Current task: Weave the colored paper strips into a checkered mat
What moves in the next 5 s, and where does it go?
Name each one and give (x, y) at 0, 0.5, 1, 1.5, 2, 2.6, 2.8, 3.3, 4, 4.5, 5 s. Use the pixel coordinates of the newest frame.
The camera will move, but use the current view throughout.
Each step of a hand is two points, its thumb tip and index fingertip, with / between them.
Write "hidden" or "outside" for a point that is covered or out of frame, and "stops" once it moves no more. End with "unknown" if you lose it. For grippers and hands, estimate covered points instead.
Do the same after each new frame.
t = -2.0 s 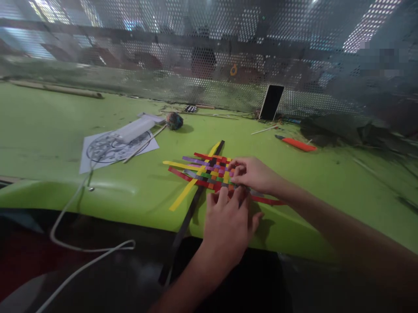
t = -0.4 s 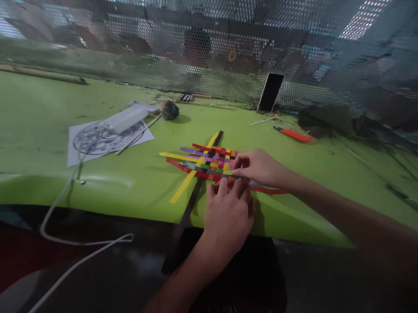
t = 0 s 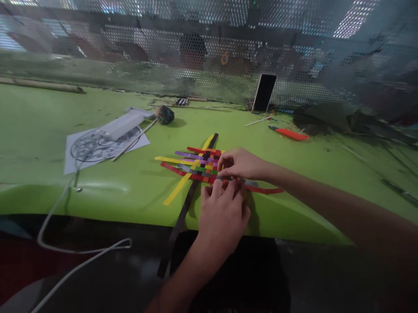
woven multicolored paper strip mat: (212, 167) (213, 168) (212, 170) (211, 170) (211, 170) (210, 169) (211, 170) (209, 170) (218, 167) (220, 170) (223, 170)
black paper strip: (192, 190) (192, 190) (192, 190) (192, 190) (192, 190) (192, 190) (192, 190) (192, 190) (197, 180) (196, 182) (199, 176)
left hand: (243, 199)/(244, 183) (243, 199)/(245, 185) (245, 198)/(245, 183) (243, 199)/(243, 184) (243, 197)/(244, 182) (243, 198)/(244, 182) (243, 197)/(244, 182) (243, 197)/(242, 186) (217, 186)/(216, 178) (222, 190)/(217, 181) (206, 190)/(213, 182)
right hand: (221, 175)/(219, 174) (218, 167)/(209, 173) (213, 167)/(208, 170) (209, 167)/(207, 167) (213, 171)/(211, 169) (208, 172)/(210, 168) (210, 172)/(211, 170) (211, 171)/(207, 170) (212, 171)/(205, 174) (211, 170)/(206, 173) (226, 171)/(220, 166)

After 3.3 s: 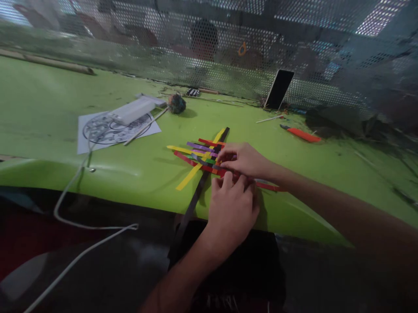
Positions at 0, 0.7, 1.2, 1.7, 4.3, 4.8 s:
woven multicolored paper strip mat: (219, 163) (229, 161) (231, 164) (235, 165) stops
black paper strip: (201, 183) (208, 172) (206, 174) (211, 168) (211, 179) (211, 179)
left hand: (254, 193)/(253, 182) (229, 180)/(228, 171) (233, 184)/(228, 175) (219, 182)/(226, 175) (194, 181)/(196, 175) (195, 180)/(198, 175)
right hand: (222, 165)/(218, 164) (223, 165)/(216, 167) (222, 164)/(217, 166) (239, 166)/(232, 161) unknown

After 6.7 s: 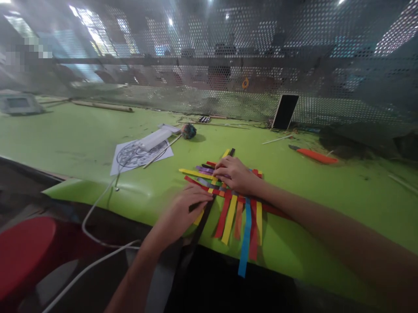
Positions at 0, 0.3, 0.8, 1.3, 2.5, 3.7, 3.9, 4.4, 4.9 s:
woven multicolored paper strip mat: (234, 186) (232, 185) (236, 183) (239, 188) (243, 193) stops
black paper strip: (209, 207) (212, 204) (218, 206) (218, 206) (218, 206) (236, 232) (239, 238) (232, 207) (232, 204)
left hand: (207, 199)/(214, 199) (204, 202)/(214, 201) (204, 186)/(212, 185) (220, 202)/(226, 186) (225, 213)/(229, 186) (228, 214)/(230, 190) (227, 214)/(230, 190) (230, 214)/(229, 184) (229, 213)/(233, 190)
right hand: (217, 176)/(212, 177) (217, 178)/(212, 179) (240, 159)/(232, 158) (243, 192)/(233, 183) (237, 204)/(232, 187) (250, 278)/(229, 271) (241, 229)/(247, 244) (230, 178)/(231, 179) (226, 172)/(226, 156)

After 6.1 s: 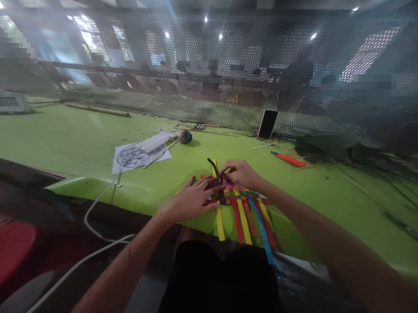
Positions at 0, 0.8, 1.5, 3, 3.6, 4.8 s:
black paper strip: (222, 198) (221, 198) (221, 196) (221, 197) (220, 198) (229, 207)
left hand: (221, 204)/(225, 187) (220, 205)/(225, 188) (222, 205)/(226, 190) (219, 203)/(221, 182) (216, 201)/(218, 186) (223, 194)/(222, 182)
right hand: (226, 175)/(220, 176) (227, 173)/(222, 164) (224, 183)/(214, 179) (229, 179)/(220, 181) (231, 184)/(222, 167) (257, 295)/(251, 305)

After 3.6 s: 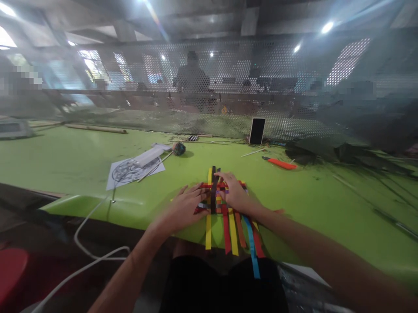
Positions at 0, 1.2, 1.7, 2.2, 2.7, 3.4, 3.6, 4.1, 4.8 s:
woven multicolored paper strip mat: (225, 197) (225, 190) (225, 191) (225, 191) (224, 191) (226, 193) (227, 190) stops
black paper strip: (214, 206) (221, 214) (221, 214) (222, 216) (223, 216) (222, 218) (223, 215) (226, 216) (230, 216)
left hand: (208, 209)/(210, 194) (215, 201)/(214, 189) (210, 200)/(214, 192) (212, 210)/(219, 207) (212, 209)/(218, 208) (208, 205)/(216, 201) (211, 199)/(214, 191) (215, 200)/(218, 191) (216, 200)/(221, 192)
right hand: (223, 191)/(213, 175) (246, 304)/outside (264, 295)/(256, 285) (232, 271)/(225, 258) (236, 281)/(229, 268) (253, 281)/(233, 269) (244, 267)/(233, 253) (232, 272)/(224, 275) (215, 173)/(212, 169)

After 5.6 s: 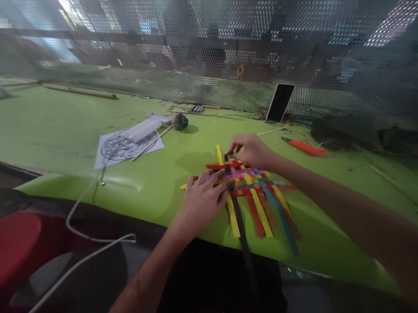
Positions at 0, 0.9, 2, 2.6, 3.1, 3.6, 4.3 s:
black paper strip: (236, 207) (235, 206) (232, 198) (232, 198) (233, 198) (237, 200) (238, 203)
left hand: (226, 191)/(233, 182) (229, 189)/(228, 180) (234, 187)/(229, 173) (237, 191)/(231, 162) (237, 190)/(230, 166) (236, 188)/(230, 173) (237, 189)/(228, 168)
right hand: (228, 154)/(228, 156) (232, 177)/(227, 178) (227, 140)/(222, 138) (227, 142)/(222, 138) (224, 144)/(223, 135) (233, 162)/(227, 161) (232, 170)/(226, 168)

